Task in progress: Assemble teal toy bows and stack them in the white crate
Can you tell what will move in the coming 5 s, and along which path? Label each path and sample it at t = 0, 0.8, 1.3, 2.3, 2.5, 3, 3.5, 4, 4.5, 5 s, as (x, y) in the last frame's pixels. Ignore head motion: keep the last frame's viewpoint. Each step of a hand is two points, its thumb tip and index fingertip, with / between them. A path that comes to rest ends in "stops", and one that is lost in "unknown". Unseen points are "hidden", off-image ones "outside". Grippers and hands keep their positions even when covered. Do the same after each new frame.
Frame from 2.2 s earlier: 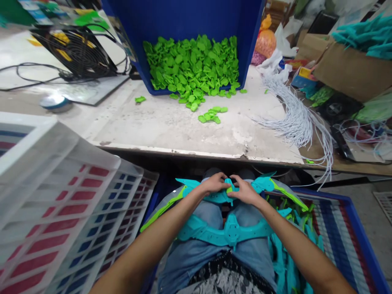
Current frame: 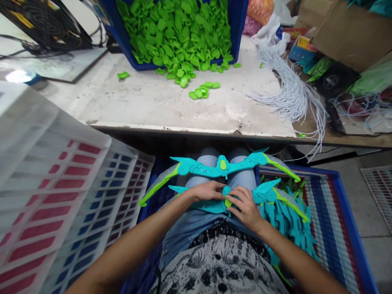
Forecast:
teal toy bow: (222, 167) (222, 167) (222, 167) (222, 167) (222, 167) (222, 167) (224, 155) stops
green plastic cap: hidden hidden hidden hidden (220, 111) (234, 117) (233, 148) (223, 159) (225, 161) hidden
left hand: (230, 200)/(227, 197) (228, 201)/(228, 192) (230, 201)/(228, 195) (229, 199)/(227, 187) (229, 198)/(229, 185) (215, 174)/(224, 161) (223, 158)/(221, 154) (222, 163)/(223, 156) stops
right hand: (227, 207)/(224, 198) (226, 206)/(226, 195) (226, 206)/(225, 192) (197, 99)/(195, 102) (221, 109)/(220, 108) (238, 124)/(232, 124) (235, 152)/(231, 146) (226, 167)/(220, 164) (223, 162)/(227, 150) (224, 163)/(226, 153)

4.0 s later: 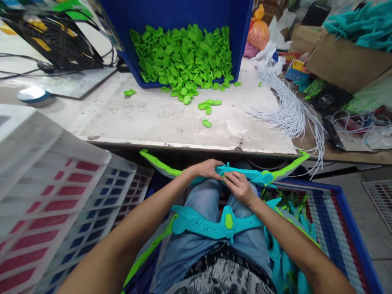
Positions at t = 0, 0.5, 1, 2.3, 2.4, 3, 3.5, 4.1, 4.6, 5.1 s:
teal toy bow: (225, 171) (226, 172) (226, 174) (225, 189) stops
teal toy bow: (228, 223) (228, 223) (228, 223) (226, 221) (224, 224) (228, 214) (227, 212) (226, 214) (226, 215) (217, 223)
green plastic cap: (229, 220) (229, 220) (229, 220) (226, 215) (222, 217) hidden hidden hidden hidden (220, 219)
green plastic cap: (207, 123) (207, 123) (207, 123) (225, 137) (226, 138) (227, 219) (229, 217) (226, 222) (227, 221) hidden
left hand: (223, 180)/(224, 172) (225, 177)/(221, 173) (226, 178)/(223, 170) (223, 240)/(226, 216) (221, 236)/(221, 224) (226, 202)/(222, 208) (229, 219)/(224, 205) (228, 225)/(227, 207) (227, 221)/(226, 208) (207, 227)/(224, 219)
right hand: (227, 183)/(221, 180) (224, 178)/(227, 165) (225, 179)/(227, 169) (226, 140)/(223, 140) (226, 140)/(224, 140) (231, 228)/(223, 219) (227, 220)/(229, 207) (228, 228)/(225, 218) (226, 223)/(228, 205) (262, 211)/(257, 207)

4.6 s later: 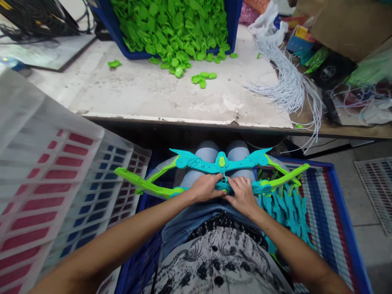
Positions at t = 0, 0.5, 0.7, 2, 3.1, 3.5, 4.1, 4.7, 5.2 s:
teal toy bow: (224, 187) (214, 193) (213, 191) (206, 186) (205, 188) (213, 188) (216, 196) stops
white string: hidden hidden (308, 136) (277, 167) (250, 198) (235, 215) stops
white string: hidden hidden hidden hidden hidden (317, 131) (322, 155) (313, 150) (308, 152)
left hand: (224, 191)/(223, 181) (205, 197)/(221, 190) (205, 198)/(219, 192) (285, 215)/(289, 217) unknown
right hand: (223, 193)/(225, 177) (257, 179)/(252, 177) (297, 152)/(295, 153) (296, 216)/(291, 212) (289, 210)/(289, 197) (308, 144)/(304, 147) (310, 189)/(307, 189) (303, 186)/(300, 187) (293, 188)/(295, 179)

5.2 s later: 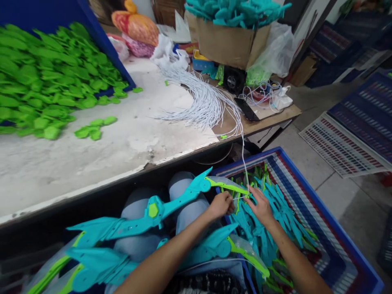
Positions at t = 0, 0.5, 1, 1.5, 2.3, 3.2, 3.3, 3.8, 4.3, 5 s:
teal toy bow: (154, 212) (157, 211) (157, 214) (151, 213) (146, 217) (38, 293) (54, 281) outside outside outside
white string: (243, 155) (208, 189) outside hidden hidden hidden hidden hidden hidden hidden
right hand: (246, 197)/(245, 186) (244, 193)/(245, 186) (128, 240)/(116, 233) (128, 226)/(110, 222) (130, 229)/(113, 226) outside outside outside outside outside

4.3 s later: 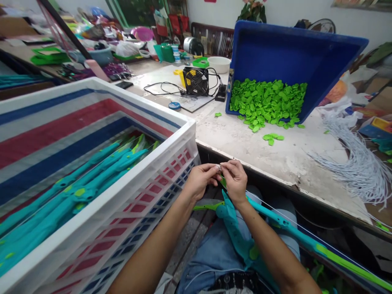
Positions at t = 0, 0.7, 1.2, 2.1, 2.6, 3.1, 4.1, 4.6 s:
teal toy bow: (281, 221) (284, 224) (286, 228) (272, 231) stops
teal toy bow: (254, 253) (254, 253) (254, 253) (257, 255) (257, 259) (262, 276) (257, 282) (255, 286)
white string: (211, 270) (211, 270) (211, 270) (220, 272) (228, 283) (210, 291) (216, 275) (217, 280)
white string: (294, 225) (301, 230) (301, 235) (237, 244) (237, 244) hidden hidden hidden
left hand: (224, 168)/(222, 169) (225, 170)/(226, 169) (223, 171)/(225, 173) (196, 278)/(192, 279) (200, 253)/(199, 265) (182, 226)/(183, 226) (193, 207)/(189, 196) (195, 208)/(194, 201)
right hand: (223, 167)/(219, 165) (225, 168)/(223, 171) (226, 170)/(222, 173) (212, 213)/(209, 217) (203, 209)/(196, 201) (201, 223)/(197, 206) (199, 223)/(196, 206) (197, 208)/(195, 209)

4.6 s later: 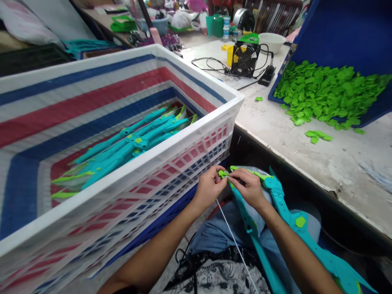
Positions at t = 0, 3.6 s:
teal toy bow: (265, 261) (223, 203)
white string: (236, 241) (217, 196)
left hand: (226, 178)/(226, 173) (227, 184)/(230, 183)
right hand: (229, 178)/(227, 178) (226, 186)/(225, 184)

